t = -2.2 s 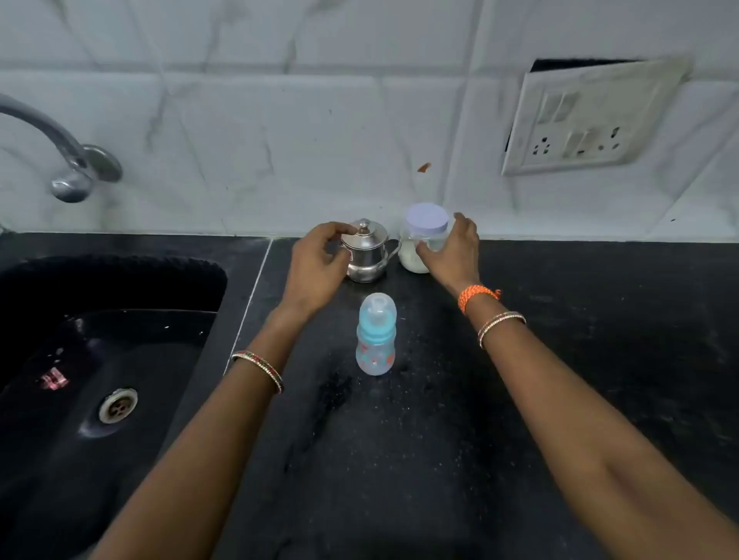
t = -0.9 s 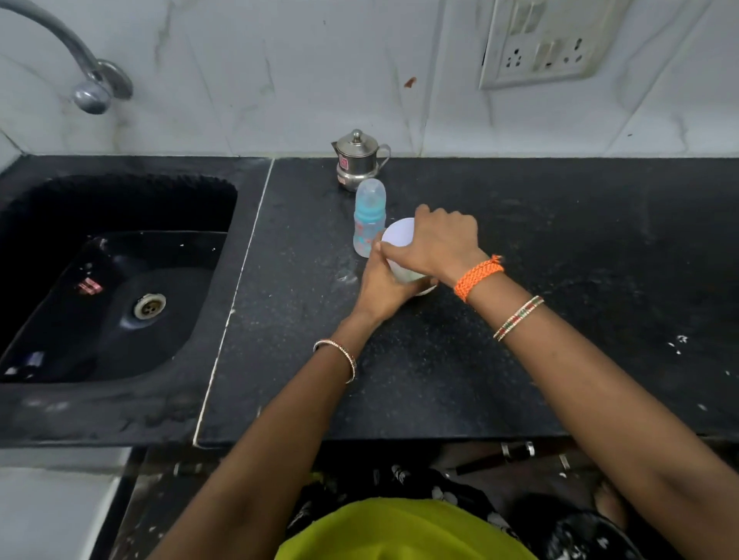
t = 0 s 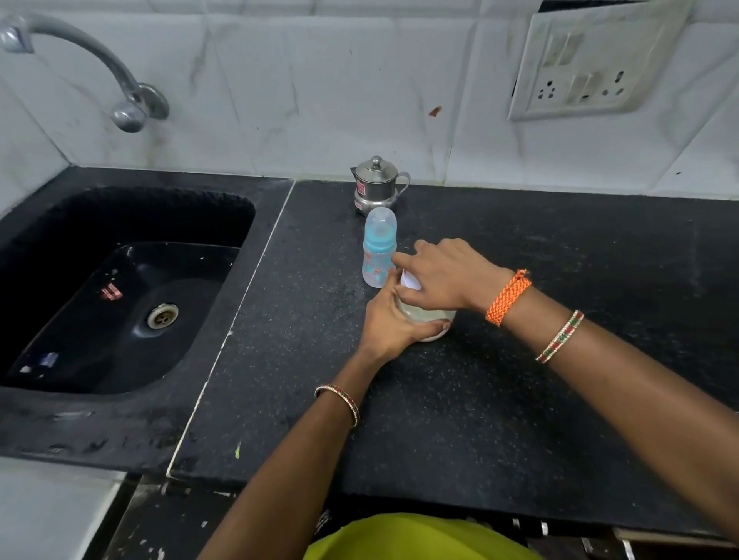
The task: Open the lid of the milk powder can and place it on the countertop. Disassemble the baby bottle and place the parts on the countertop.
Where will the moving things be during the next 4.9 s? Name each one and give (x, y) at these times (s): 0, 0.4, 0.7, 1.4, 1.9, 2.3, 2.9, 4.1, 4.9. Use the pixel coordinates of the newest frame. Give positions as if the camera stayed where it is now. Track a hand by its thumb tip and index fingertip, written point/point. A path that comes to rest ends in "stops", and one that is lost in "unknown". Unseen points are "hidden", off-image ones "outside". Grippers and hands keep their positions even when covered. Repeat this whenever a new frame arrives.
clear jar of milk powder: (425, 315) (423, 316) (436, 315) (443, 307) (443, 307) (443, 308) (449, 284) (447, 252) (447, 252)
round lavender lid: (411, 279) (417, 275) (431, 283) (443, 270) (436, 271) (438, 270) (442, 247) (438, 318) (435, 312)
translucent baby bottle body: (376, 267) (376, 267) (376, 267) (376, 267) (376, 267) (376, 267) (376, 267) (376, 267) (362, 298)
blue bottle ring with nipple: (380, 241) (380, 241) (380, 241) (380, 241) (380, 241) (380, 241) (380, 241) (380, 241) (363, 252)
left hand: (448, 324)/(409, 273) (446, 331)/(413, 278) (445, 327)/(426, 272) (452, 321)/(425, 267) (452, 323)/(423, 272) (452, 322)/(425, 277) (462, 299)/(430, 251) (376, 302)/(388, 289) (384, 265)/(381, 258)
right hand: (391, 282)/(399, 258) (393, 280)/(424, 261) (420, 305)/(416, 268) (420, 284)/(457, 265) (419, 291)/(446, 269) (414, 288)/(446, 261) (444, 274)/(431, 230) (426, 333)/(445, 309) (351, 229)/(365, 232)

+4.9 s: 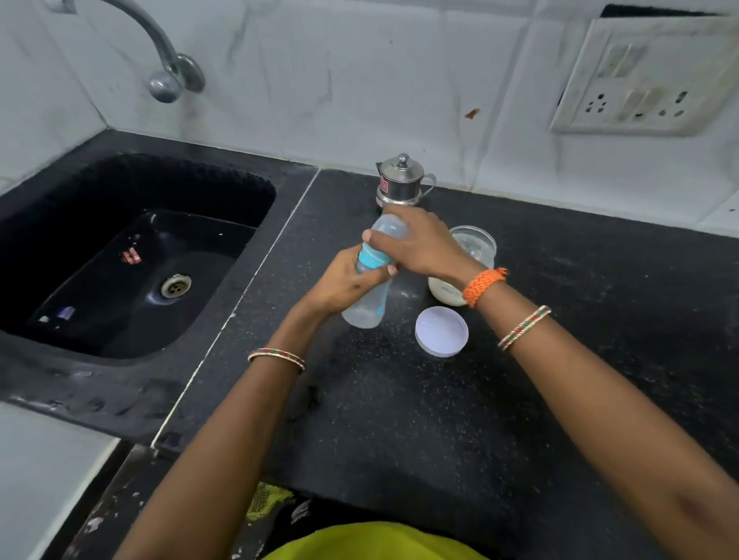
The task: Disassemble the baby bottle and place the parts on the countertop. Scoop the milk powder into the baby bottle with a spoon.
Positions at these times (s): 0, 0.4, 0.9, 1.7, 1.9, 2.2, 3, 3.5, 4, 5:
translucent baby bottle body: (367, 300) (320, 290) (309, 292) (352, 292) (351, 294) (343, 276) (328, 284) (335, 280) stops
clear dome bottle cap: (389, 229) (390, 242) (371, 264) hidden hidden hidden (371, 267) stops
blue bottle ring with nipple: (374, 254) (319, 252) (312, 253) (380, 234) (372, 228) (356, 211) (371, 295) stops
left hand: (393, 271)/(391, 262) (345, 265)/(332, 252) (332, 286)/(286, 226) (385, 285)/(383, 282) (381, 269)/(413, 300) (365, 245)/(410, 268) (357, 296)/(338, 266) (371, 284)/(322, 227) (421, 257)/(430, 224) (421, 278)/(428, 254)
right hand: (364, 230)/(379, 234) (388, 254)/(394, 226) (354, 264)/(373, 230) (356, 224)/(376, 249) (355, 224)/(367, 246) (389, 213)/(364, 213) (364, 309)/(375, 286) (380, 283)/(389, 260) (458, 246)/(458, 241) (467, 243)/(463, 241)

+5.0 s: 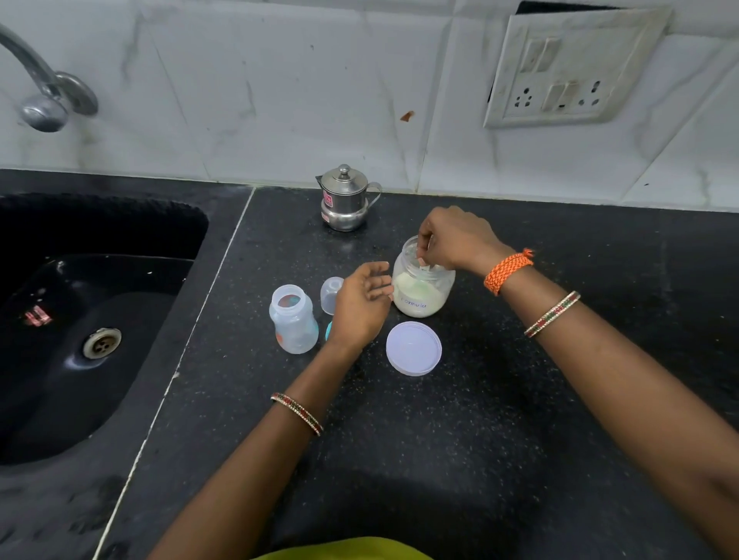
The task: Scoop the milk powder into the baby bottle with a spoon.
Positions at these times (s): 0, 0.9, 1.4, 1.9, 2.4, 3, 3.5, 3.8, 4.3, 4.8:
small pale green scoop: hidden (429, 262) (434, 263) (440, 249) (407, 227) (420, 267) (426, 265) (438, 258) (433, 256) (416, 229)
left hand: (384, 297)/(387, 270) (380, 303)/(382, 274) (380, 303)/(384, 272) (374, 292)/(379, 261) (309, 267)/(314, 234) (391, 293)/(383, 260) (382, 294)/(379, 260) (375, 292)/(376, 259) (369, 290)/(370, 259) (313, 262)/(317, 227)
right hand: (425, 252)/(420, 251) (436, 244)/(437, 243) (445, 247)/(445, 246) (463, 229)/(463, 228) (436, 209)/(436, 209) (427, 255)/(421, 260) (430, 249)/(432, 249) (455, 235)/(453, 238) (448, 238)/(447, 238) (446, 211)/(446, 211)

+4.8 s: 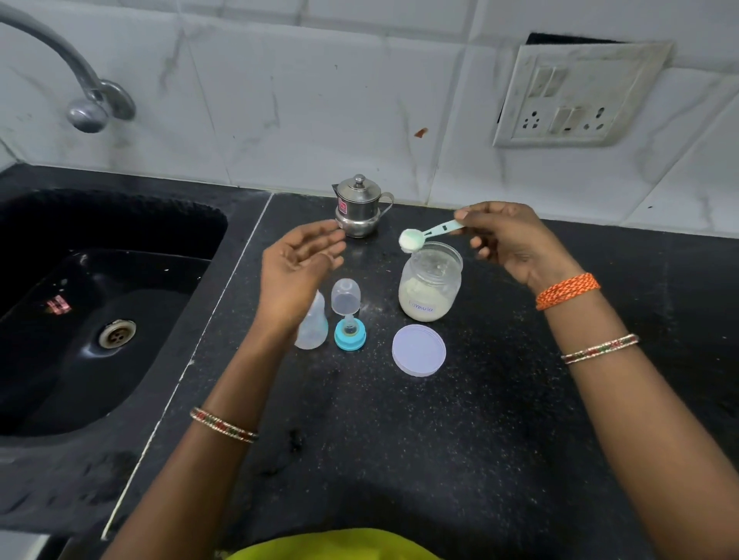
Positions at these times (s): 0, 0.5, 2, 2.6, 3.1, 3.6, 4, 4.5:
translucent baby bottle body: (312, 326) (312, 326) (304, 312) stops
small pale green scoop: (427, 234) (318, 270) (307, 287) (305, 277) (309, 278) (454, 226) (440, 267) (442, 270)
left hand: (329, 259)/(336, 226) (274, 331)/(266, 282) (325, 324)/(308, 290) (324, 324)/(306, 291) (326, 324)/(307, 288) (315, 256)/(299, 218) (425, 271)/(417, 232) (417, 266)/(415, 230)
right hand: (456, 218)/(456, 218) (347, 250)/(344, 251) (339, 304)/(316, 284) (338, 296)/(321, 277) (342, 280)/(328, 262) (481, 212)/(477, 207) (446, 260)/(442, 256) (437, 252)/(438, 256)

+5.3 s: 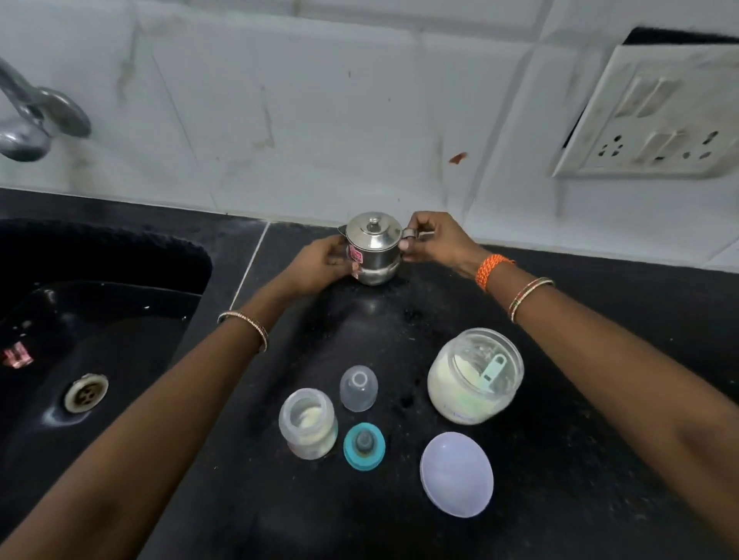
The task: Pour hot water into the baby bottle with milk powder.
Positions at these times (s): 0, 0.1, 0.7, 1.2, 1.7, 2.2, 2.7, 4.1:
small steel kettle with lid: (374, 247) (373, 247) (372, 299) (383, 362) (382, 375) (389, 368) (393, 370) (405, 347)
left hand: (358, 271)/(352, 249) (358, 264)/(351, 256) (292, 319)/(293, 280) (295, 463)/(281, 411) (302, 466)/(288, 417) stops
right hand: (400, 250)/(412, 242) (400, 249)/(412, 241) (423, 275)/(434, 275) (416, 339)/(419, 331) (397, 351)/(394, 340) (404, 341)/(400, 331) (409, 339)/(405, 336) (420, 307)/(413, 291)

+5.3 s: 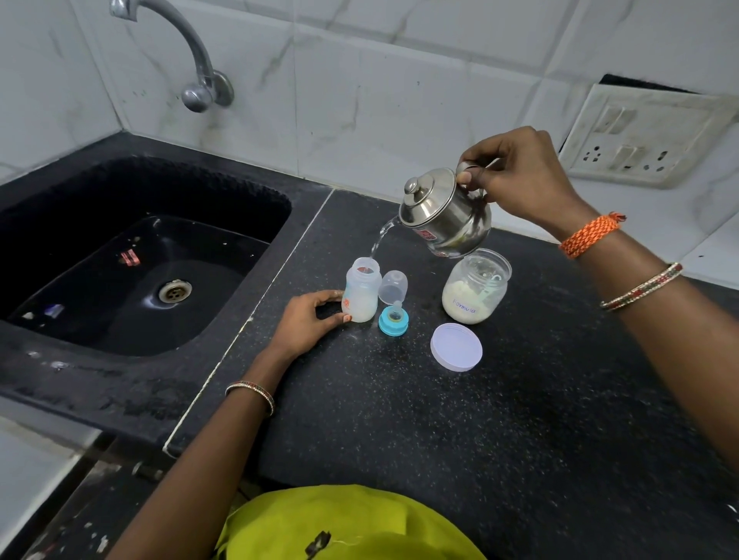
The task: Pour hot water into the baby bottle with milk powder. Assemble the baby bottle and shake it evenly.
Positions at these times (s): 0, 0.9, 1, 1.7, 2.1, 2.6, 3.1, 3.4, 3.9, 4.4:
blue bottle ring with nipple: (394, 320) (394, 320) (394, 320) (394, 320) (394, 320) (394, 320) (394, 320) (394, 320) (394, 320) (404, 272)
small steel kettle with lid: (445, 212) (446, 211) (445, 211) (430, 246) (418, 264) (425, 198) (410, 196) stops
left hand: (348, 319)/(345, 294) (346, 318)/(344, 293) (346, 318)/(344, 292) (347, 318)/(346, 293) (347, 317)/(345, 292) (355, 228)/(355, 204) (395, 206)/(386, 188) (398, 204)/(390, 196) (330, 232)/(345, 242) (373, 310)/(358, 279)
right hand: (457, 174)/(456, 165) (457, 171)/(454, 161) (457, 171)/(454, 164) (448, 211)/(442, 207) (443, 235)/(438, 231) (460, 185)/(459, 184) (436, 201)/(434, 190) (432, 199)/(431, 193) (402, 286)/(409, 280) (393, 283)/(407, 261)

